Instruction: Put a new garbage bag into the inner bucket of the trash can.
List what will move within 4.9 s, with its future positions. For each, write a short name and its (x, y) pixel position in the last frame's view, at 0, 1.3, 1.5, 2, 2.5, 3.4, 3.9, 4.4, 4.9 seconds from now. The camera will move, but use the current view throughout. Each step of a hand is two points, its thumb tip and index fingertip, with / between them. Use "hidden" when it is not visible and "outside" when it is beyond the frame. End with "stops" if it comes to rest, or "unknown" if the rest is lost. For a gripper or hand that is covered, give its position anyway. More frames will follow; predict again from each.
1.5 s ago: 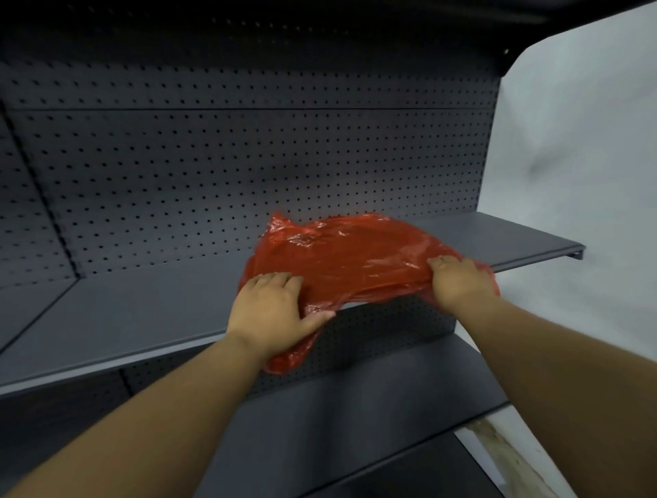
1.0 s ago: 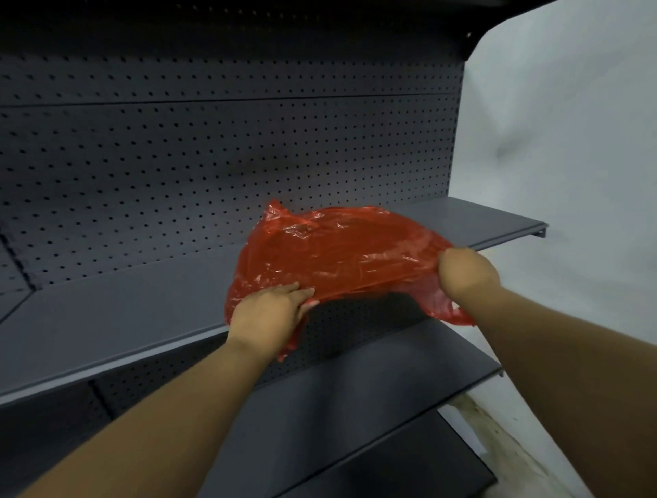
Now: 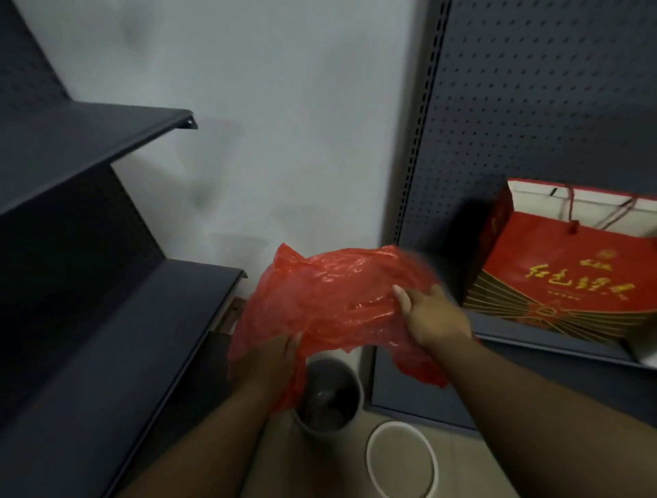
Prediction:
red plastic garbage bag: (339, 303) (332, 415) (322, 408) (320, 405) (320, 419) (311, 407) (319, 396) (320, 393) (325, 400)
left hand: (298, 329)/(299, 352) (308, 389)/(312, 398) (292, 379)/(295, 391) (288, 383)/(291, 384) (291, 388)/(293, 396) (295, 366)/(294, 374) (296, 359)/(296, 366) (297, 357)/(296, 364) (324, 378)/(322, 379)
right hand: (396, 286)/(401, 288) (341, 374)/(355, 385) (329, 374)/(338, 378) (334, 368)/(360, 351) (332, 384)/(337, 392) (318, 391)/(323, 385) (323, 382)/(329, 369) (328, 378)/(333, 361) (332, 372)/(333, 359)

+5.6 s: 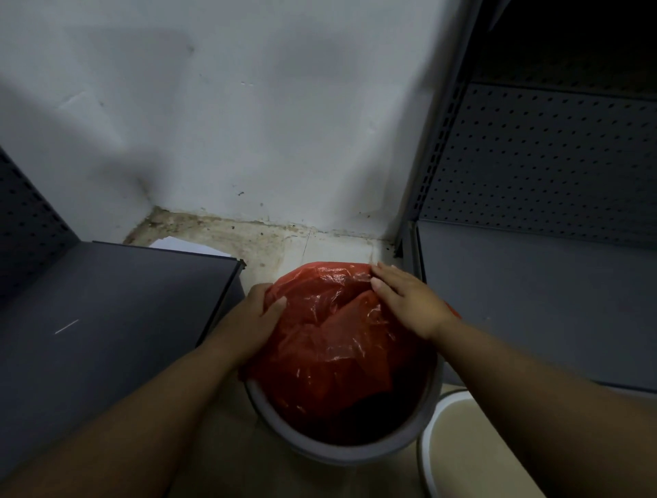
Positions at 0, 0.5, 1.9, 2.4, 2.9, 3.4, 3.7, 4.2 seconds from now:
red plastic garbage bag: (337, 344) (345, 356) (343, 375) (340, 402) (337, 374) (336, 363) (340, 358) (339, 357)
left hand: (287, 292)/(281, 281) (267, 312)/(272, 306) (284, 449)/(277, 434) (278, 486)/(270, 474) (258, 354)/(229, 328) (299, 307)/(292, 285) (297, 294)/(289, 276) (275, 268)/(285, 294)
right hand: (370, 278)/(369, 258) (423, 308)/(420, 292) (422, 429)/(433, 426) (435, 434)/(446, 440) (414, 338)/(426, 313) (392, 297)/(391, 277) (380, 281)/(377, 264) (380, 254)/(378, 279)

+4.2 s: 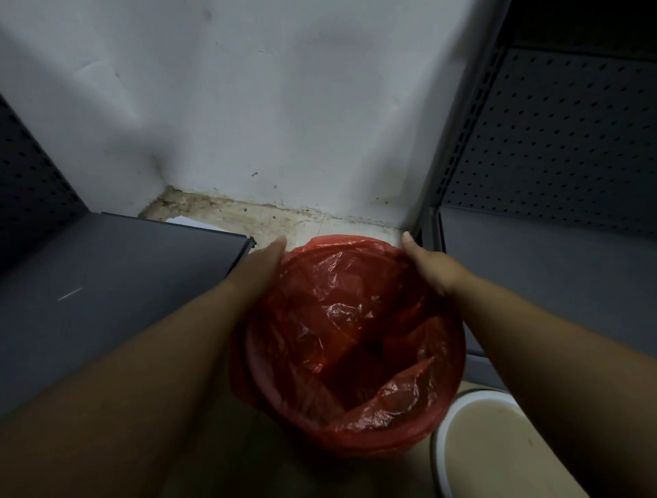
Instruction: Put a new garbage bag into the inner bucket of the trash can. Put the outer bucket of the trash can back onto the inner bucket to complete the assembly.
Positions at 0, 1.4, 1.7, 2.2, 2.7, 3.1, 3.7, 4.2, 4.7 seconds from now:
red plastic garbage bag: (351, 341) (351, 354) stops
white trash can rim ring: (505, 457) (505, 457) (505, 457) (505, 457) (501, 487) (494, 482) outside (415, 346) (351, 316)
left hand: (286, 240)/(296, 270) (278, 315)/(258, 282) (351, 279)/(333, 251) (493, 332)/(455, 290) (503, 333)/(459, 291) (499, 330)/(455, 291) (477, 280)/(433, 245) (343, 204)/(311, 207) (279, 266)/(280, 269)
right hand: (401, 231)/(397, 261) (447, 315)/(451, 287) (484, 308)/(486, 276) (573, 465)/(569, 428) (588, 497)/outside (607, 496)/(587, 484) outside/(612, 389) (567, 274)/(525, 238) (459, 277)/(439, 267)

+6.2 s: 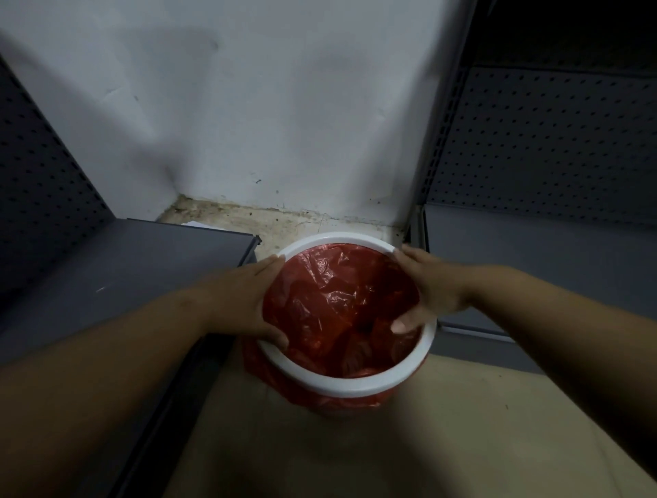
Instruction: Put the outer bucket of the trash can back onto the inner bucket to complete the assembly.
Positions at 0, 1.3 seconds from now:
left hand: (292, 348)/(296, 258) (283, 363)/(287, 260)
right hand: (387, 328)/(390, 244) (403, 371)/(399, 269)

